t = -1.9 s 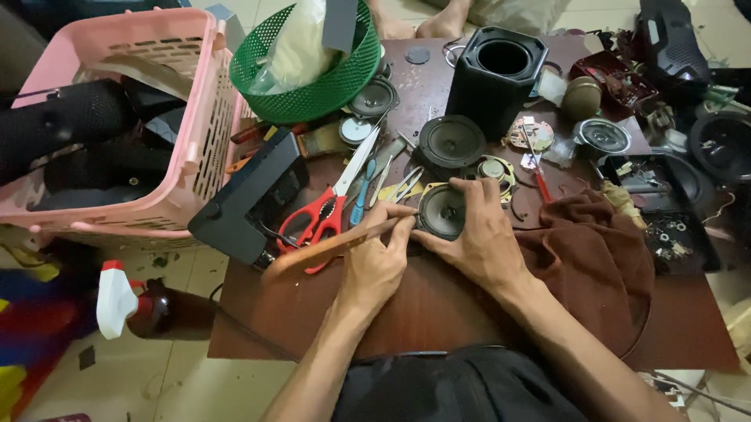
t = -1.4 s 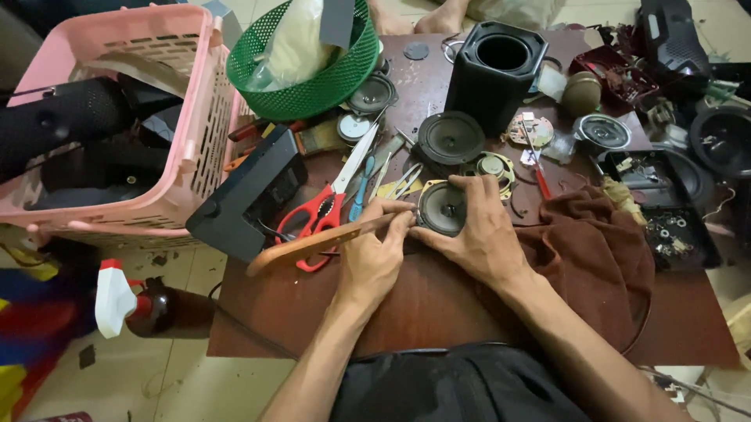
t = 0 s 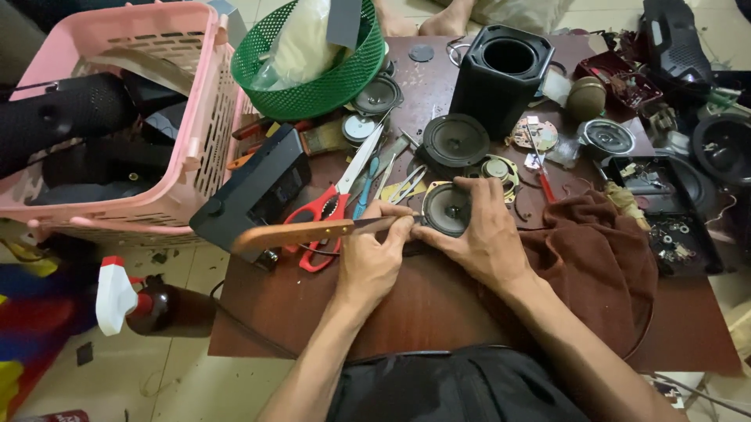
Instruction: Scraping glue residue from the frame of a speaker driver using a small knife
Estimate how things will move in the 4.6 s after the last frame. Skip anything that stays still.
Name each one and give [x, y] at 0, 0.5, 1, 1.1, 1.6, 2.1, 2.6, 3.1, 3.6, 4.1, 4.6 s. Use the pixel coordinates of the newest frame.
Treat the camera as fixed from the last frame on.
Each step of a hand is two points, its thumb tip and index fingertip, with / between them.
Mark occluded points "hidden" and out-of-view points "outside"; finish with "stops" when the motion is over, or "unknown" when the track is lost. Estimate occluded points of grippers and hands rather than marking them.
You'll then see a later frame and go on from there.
small knife with wooden handle: [329, 230] [327, 233] [326, 232] [325, 230] [331, 239] [329, 243] [327, 238] [327, 236] [335, 249] [340, 245] [336, 241]

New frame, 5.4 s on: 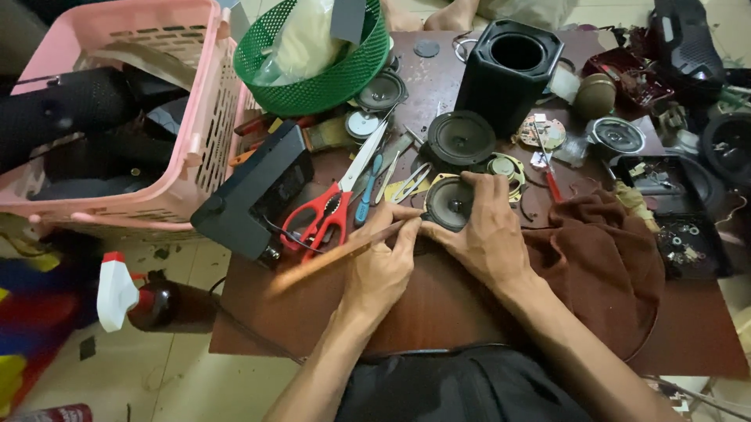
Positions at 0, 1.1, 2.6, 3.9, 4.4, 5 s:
small knife with wooden handle: [345, 250] [337, 237] [336, 238] [346, 222] [351, 213] [329, 218]
left hand: [418, 217]/[423, 215] [412, 215]/[419, 215] [413, 214]/[418, 213] [415, 206]/[422, 206] [411, 205]/[416, 202] [411, 204]/[414, 201]

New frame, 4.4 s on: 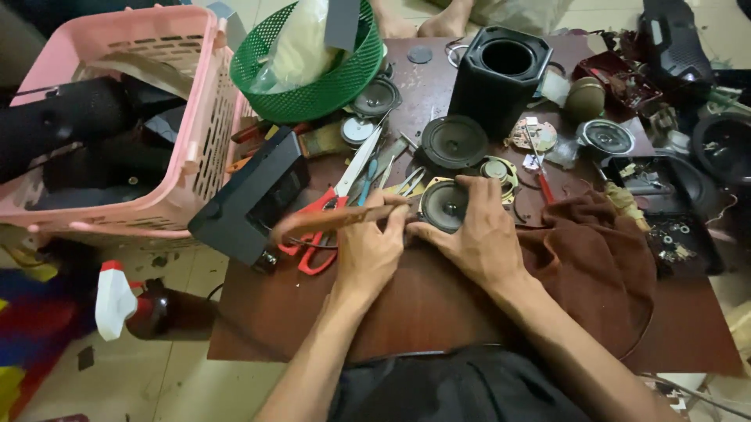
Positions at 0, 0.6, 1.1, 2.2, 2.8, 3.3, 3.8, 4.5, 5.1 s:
small knife with wooden handle: [345, 217] [324, 222] [319, 216] [329, 229] [325, 233] [328, 233] [333, 226] [330, 238] [329, 240]
right hand: [414, 227]/[459, 177] [423, 232]/[451, 171] [420, 227]/[453, 173] [425, 229]/[448, 170] [433, 229]/[443, 173] [431, 230]/[443, 172] [432, 228]/[443, 172] [431, 228]/[442, 171] [424, 225]/[448, 172]

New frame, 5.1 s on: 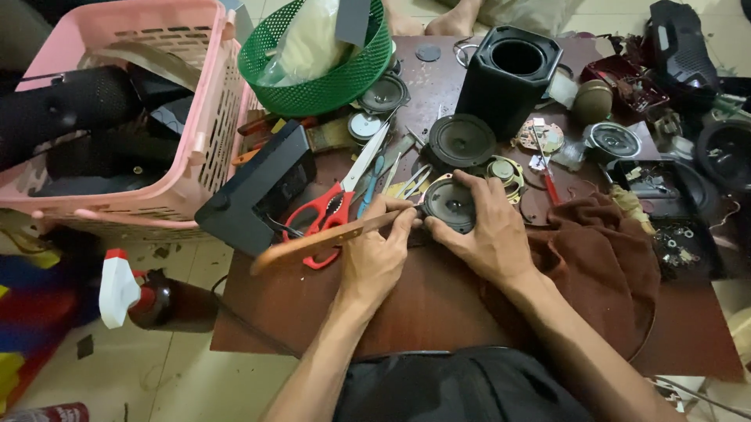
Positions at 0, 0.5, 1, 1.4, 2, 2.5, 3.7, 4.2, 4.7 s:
small knife with wooden handle: [336, 236] [329, 233] [325, 224] [323, 207] [356, 204] [362, 213] stops
left hand: [415, 211]/[420, 212] [408, 207]/[412, 208] [416, 208]/[418, 206] [414, 206]/[415, 203] [433, 201]/[424, 200] [434, 200]/[426, 217] [418, 210]/[418, 205] [421, 203]/[414, 203] [428, 216]/[419, 217]
right hand: [429, 223]/[455, 170] [428, 221]/[457, 171] [430, 216]/[456, 177] [429, 216]/[463, 170] [444, 209]/[466, 164] [421, 241]/[453, 182] [420, 245]/[453, 175] [424, 241]/[454, 176] [435, 228]/[454, 179]

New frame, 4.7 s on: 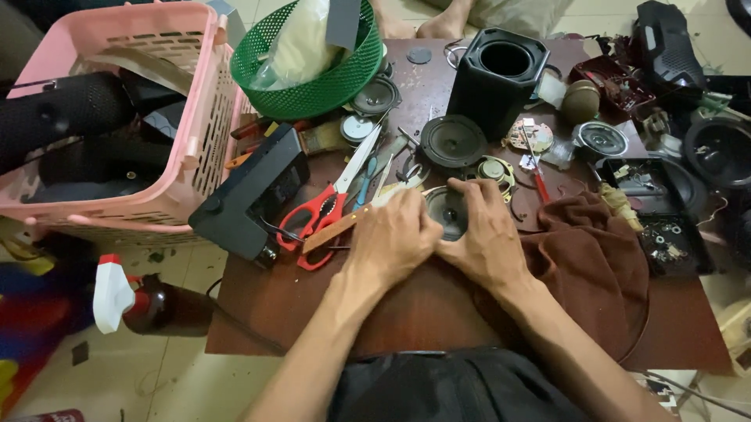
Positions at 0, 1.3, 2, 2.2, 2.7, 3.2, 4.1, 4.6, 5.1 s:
small knife with wooden handle: [361, 212] [348, 213] [349, 233] [347, 233] [348, 244] [351, 235] [351, 234] [349, 229] [352, 239]
left hand: [424, 217]/[416, 218] [388, 189]/[395, 188] [420, 203]/[411, 210] [419, 197]/[409, 204] [418, 212]/[411, 219] [424, 206]/[415, 211] [423, 207]/[414, 213] [420, 200]/[411, 203] [423, 213]/[413, 220]
right hand: [432, 229]/[450, 180] [429, 221]/[457, 169] [428, 230]/[468, 160] [426, 230]/[466, 165] [424, 230]/[465, 170] stops

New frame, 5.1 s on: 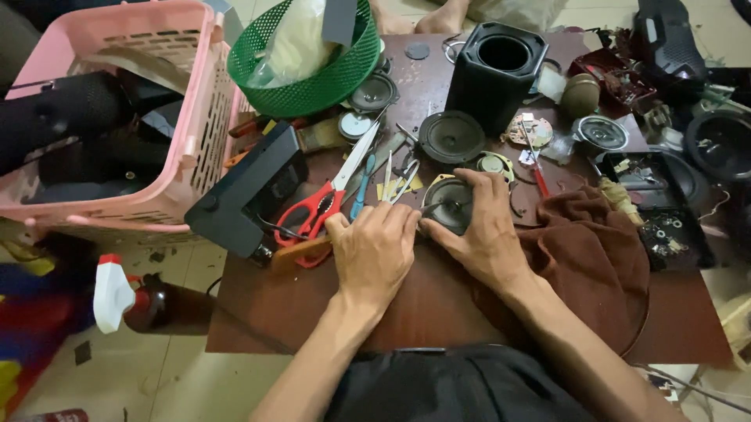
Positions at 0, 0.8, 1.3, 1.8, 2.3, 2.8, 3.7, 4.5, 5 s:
small knife with wooden handle: [349, 237] [347, 231] [356, 252] [359, 253] [360, 257] [358, 251] [363, 249] [368, 211] [322, 196]
left hand: [419, 210]/[409, 217] [418, 197]/[410, 200] [412, 202]/[407, 203] [414, 200]/[407, 203] [415, 201]/[408, 207] [411, 197]/[406, 202] [425, 231]/[431, 226] [474, 220]/[466, 208] [420, 199]/[415, 194]
right hand: [423, 223]/[456, 167] [432, 224]/[459, 166] [425, 225]/[463, 163] [424, 222]/[462, 166] [423, 219]/[465, 162] [423, 219]/[465, 163] [444, 212]/[450, 212] [474, 201]/[470, 224] [430, 212]/[466, 163]

